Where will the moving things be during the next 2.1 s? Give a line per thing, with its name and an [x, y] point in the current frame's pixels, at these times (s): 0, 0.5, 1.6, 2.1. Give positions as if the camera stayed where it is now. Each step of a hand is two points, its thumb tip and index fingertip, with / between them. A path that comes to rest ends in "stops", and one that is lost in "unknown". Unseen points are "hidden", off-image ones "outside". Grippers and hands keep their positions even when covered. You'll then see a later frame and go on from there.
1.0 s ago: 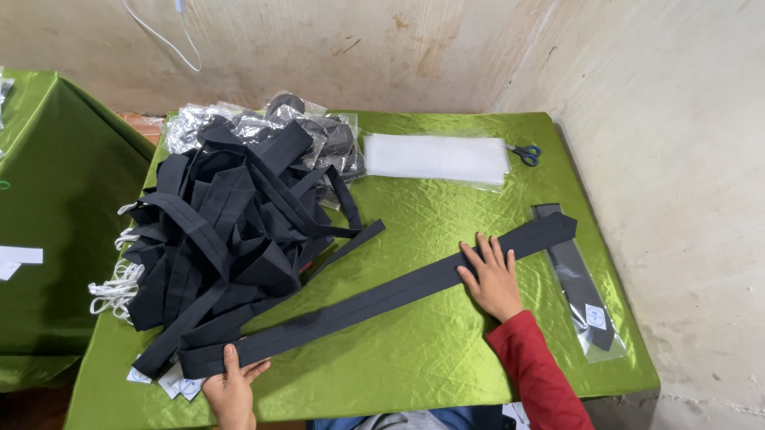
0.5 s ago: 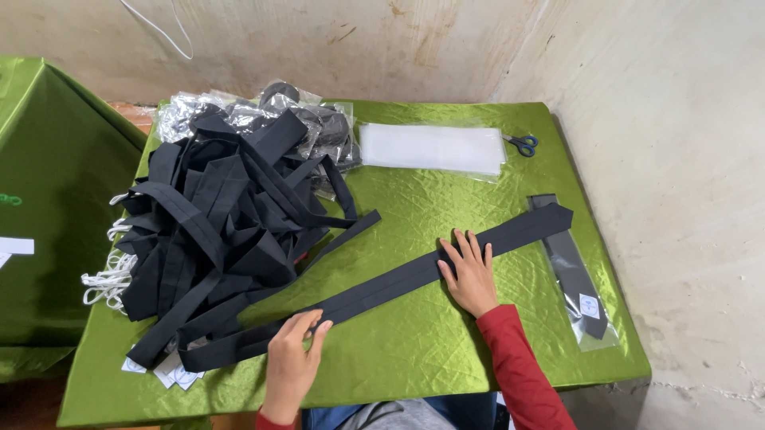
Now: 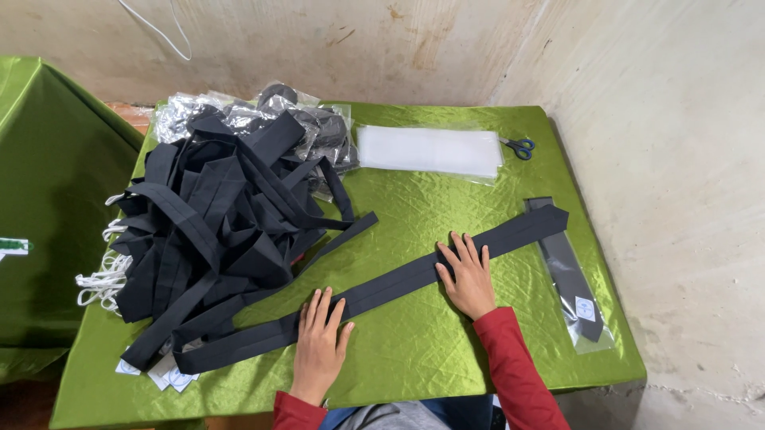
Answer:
left hand: [352, 323]/[344, 300] [351, 324]/[343, 301] [381, 322]/[366, 288] [379, 323]/[362, 289]
right hand: [438, 266]/[438, 245] [438, 266]/[438, 245] [402, 292]/[402, 261] [462, 263]/[473, 242]

